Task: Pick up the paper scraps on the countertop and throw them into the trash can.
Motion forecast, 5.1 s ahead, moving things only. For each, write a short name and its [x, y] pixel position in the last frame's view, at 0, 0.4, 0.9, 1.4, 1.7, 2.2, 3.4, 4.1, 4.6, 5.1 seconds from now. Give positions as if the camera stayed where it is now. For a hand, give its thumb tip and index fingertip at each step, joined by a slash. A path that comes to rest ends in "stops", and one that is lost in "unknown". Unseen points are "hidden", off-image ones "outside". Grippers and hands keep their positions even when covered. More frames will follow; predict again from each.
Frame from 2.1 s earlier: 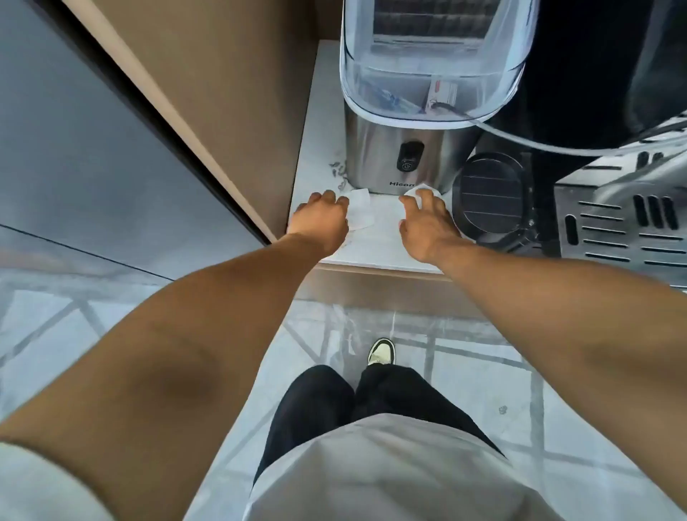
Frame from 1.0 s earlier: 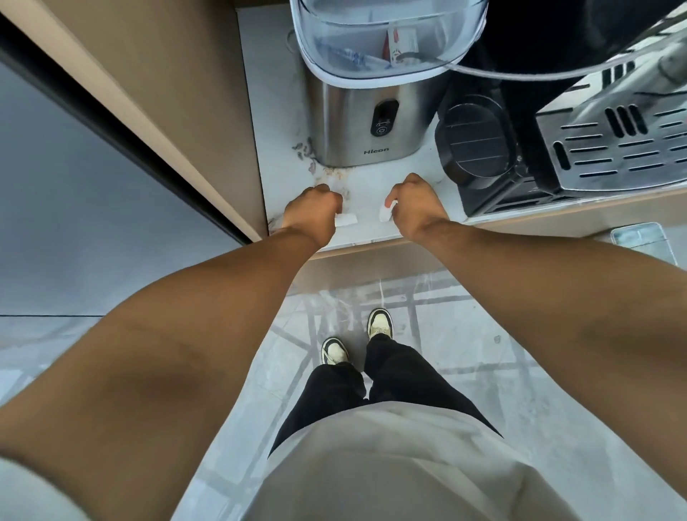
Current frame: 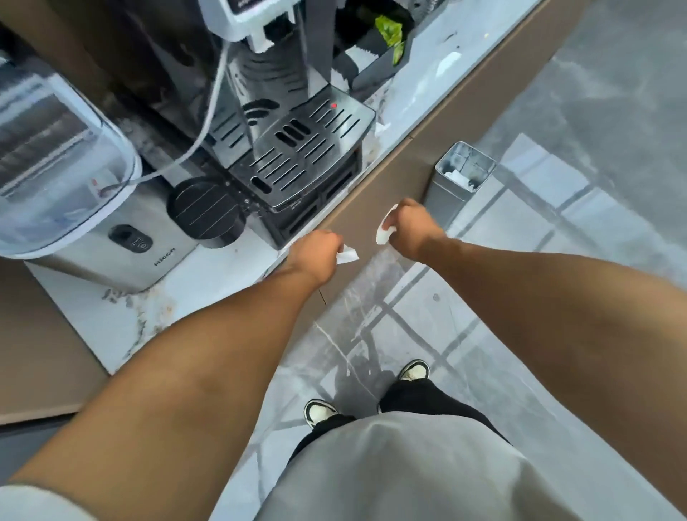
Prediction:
white paper scrap: [346, 255] [452, 203] [504, 157] [511, 111] [502, 101] [490, 105] [462, 169] hidden hidden hidden
white paper scrap: [384, 229] [505, 193] [550, 163] [541, 108] [526, 97] [515, 100] [468, 166] hidden hidden hidden
left hand: [328, 251]/[343, 246] [435, 194]/[446, 194] [490, 147]/[496, 150] [497, 106]/[499, 110] [490, 101]/[490, 104] [488, 109]/[486, 111] [459, 171]/[460, 168] [468, 155]/[455, 158] [486, 129]/[461, 136] [511, 86]/[481, 95]
right hand: [406, 234]/[388, 234] [526, 200]/[510, 193] [570, 166]/[554, 161] [556, 105]/[542, 109] [539, 94]/[528, 100] [523, 99]/[521, 103] [470, 162]/[467, 163] [473, 155]/[469, 153] [489, 119]/[483, 118] [519, 81]/[514, 79]

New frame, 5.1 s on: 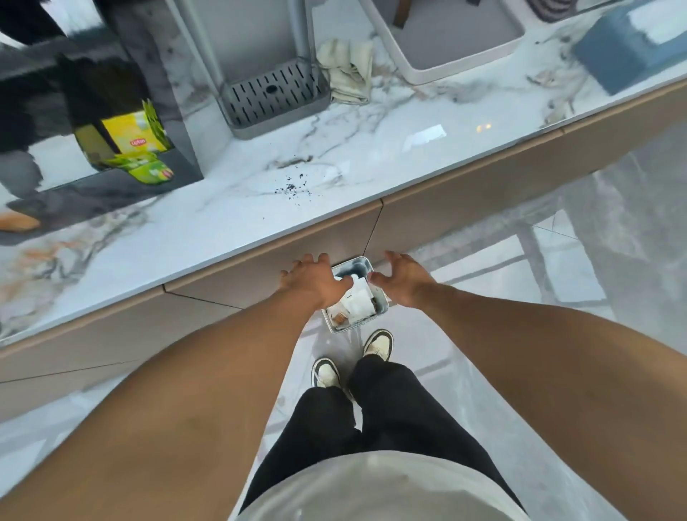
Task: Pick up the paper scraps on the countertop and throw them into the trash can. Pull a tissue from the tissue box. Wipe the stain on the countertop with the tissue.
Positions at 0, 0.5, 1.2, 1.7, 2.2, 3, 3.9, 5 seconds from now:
white tissue: [660, 19] [660, 19] [660, 19] [660, 19] [660, 19] [657, 27] [666, 16] [613, 49]
left hand: [350, 277]/[323, 258] [397, 233]/[369, 196] [667, 75]/[631, 12] outside outside [649, 23]/[630, 13] [638, 5]/[634, 13] [585, 50]/[572, 60]
right hand: [370, 273]/[386, 255] [433, 225]/[463, 192] outside outside outside outside outside [651, 22]/[629, 31]

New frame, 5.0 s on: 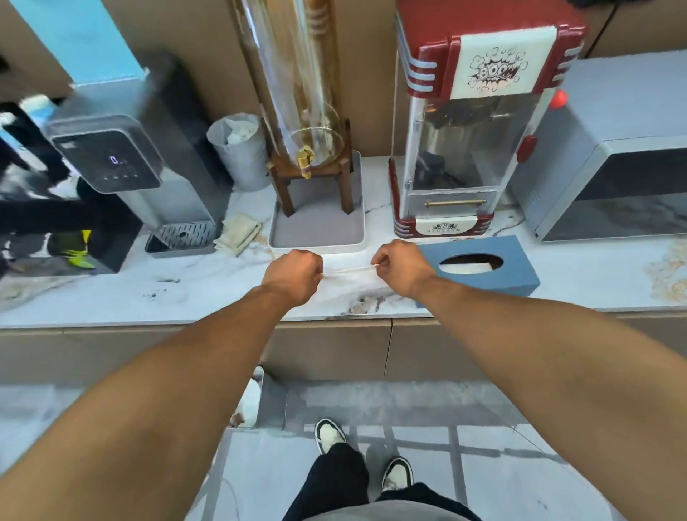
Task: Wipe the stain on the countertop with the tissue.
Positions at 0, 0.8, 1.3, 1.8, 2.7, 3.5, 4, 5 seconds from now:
white tissue: [350, 276] [152, 323] [117, 316] [140, 273] [153, 267] [157, 266] [146, 290] [130, 295]
left hand: [318, 272]/[316, 274] [112, 322]/[120, 323] [80, 314]/[90, 315] [103, 270]/[111, 272] [139, 264]/[146, 265] [130, 286]/[143, 271] stops
right hand: [385, 266]/[374, 267] [186, 299]/[183, 301] [148, 294]/[148, 296] [169, 260]/[160, 259] [161, 263]/[173, 259] [175, 266]/[171, 266] [162, 287]/[160, 287] [145, 285]/[140, 286]

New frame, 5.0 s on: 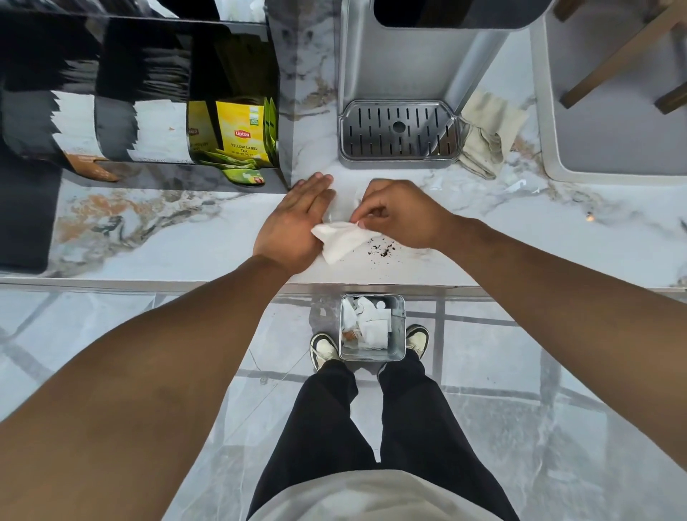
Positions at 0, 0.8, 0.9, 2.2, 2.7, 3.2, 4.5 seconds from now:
white tissue: [341, 240] [342, 232] [347, 210] [377, 252] [409, 192] [386, 232] [364, 307]
right hand: [362, 223]/[352, 223] [361, 211]/[347, 213] [373, 196]/[361, 197] [407, 238]/[398, 237] [441, 203]/[432, 200] [423, 232]/[414, 224] [373, 279]/[357, 282]

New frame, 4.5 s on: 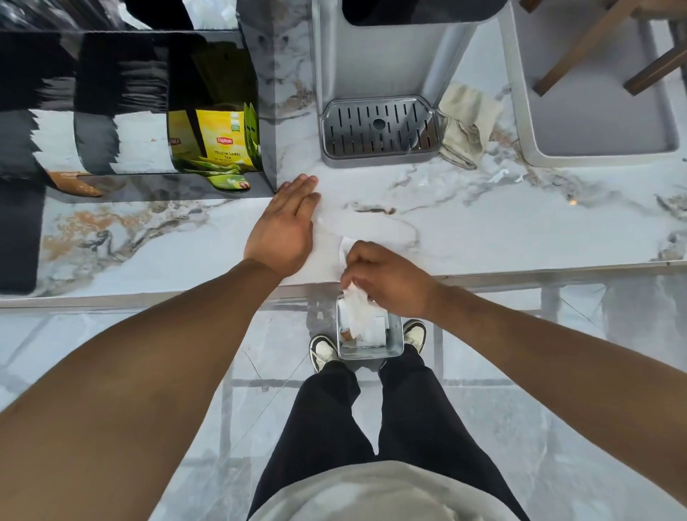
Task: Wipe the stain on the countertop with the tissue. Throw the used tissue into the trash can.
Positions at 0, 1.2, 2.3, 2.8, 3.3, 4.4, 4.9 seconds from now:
white tissue: [357, 303] [347, 274] [296, 212] [365, 204] [325, 281] [362, 282] [423, 321]
left hand: [302, 217]/[310, 198] [297, 215]/[309, 192] [270, 240]/[275, 224] [282, 238]/[303, 210] [298, 243]/[310, 236] [336, 278]/[348, 275] [366, 308]/[375, 332]
right hand: [365, 275]/[349, 279] [368, 259]/[357, 259] [310, 210]/[312, 206] [385, 209]/[389, 209] [344, 278]/[347, 276] [405, 255]/[385, 273] [475, 294]/[473, 313]

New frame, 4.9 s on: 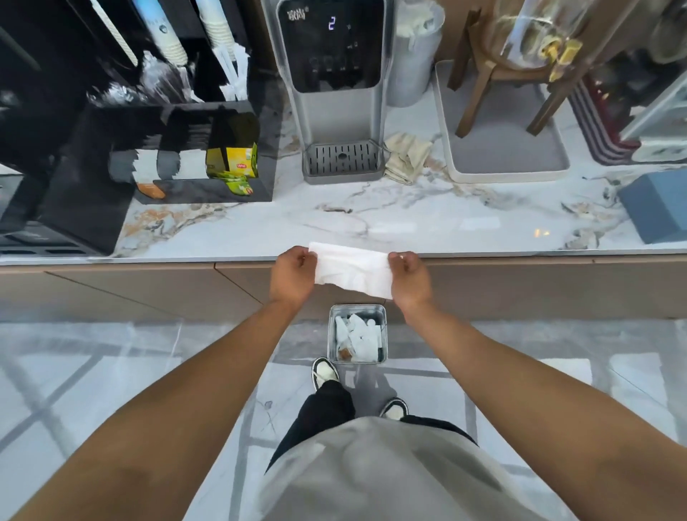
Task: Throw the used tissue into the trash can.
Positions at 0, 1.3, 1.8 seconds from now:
white tissue: [351, 269] [353, 338] [356, 328]
left hand: [310, 255]/[313, 269] [325, 329]/[329, 336] [332, 329]/[334, 336]
right hand: [393, 254]/[390, 267] [374, 335]/[378, 333] [375, 327]/[378, 321]

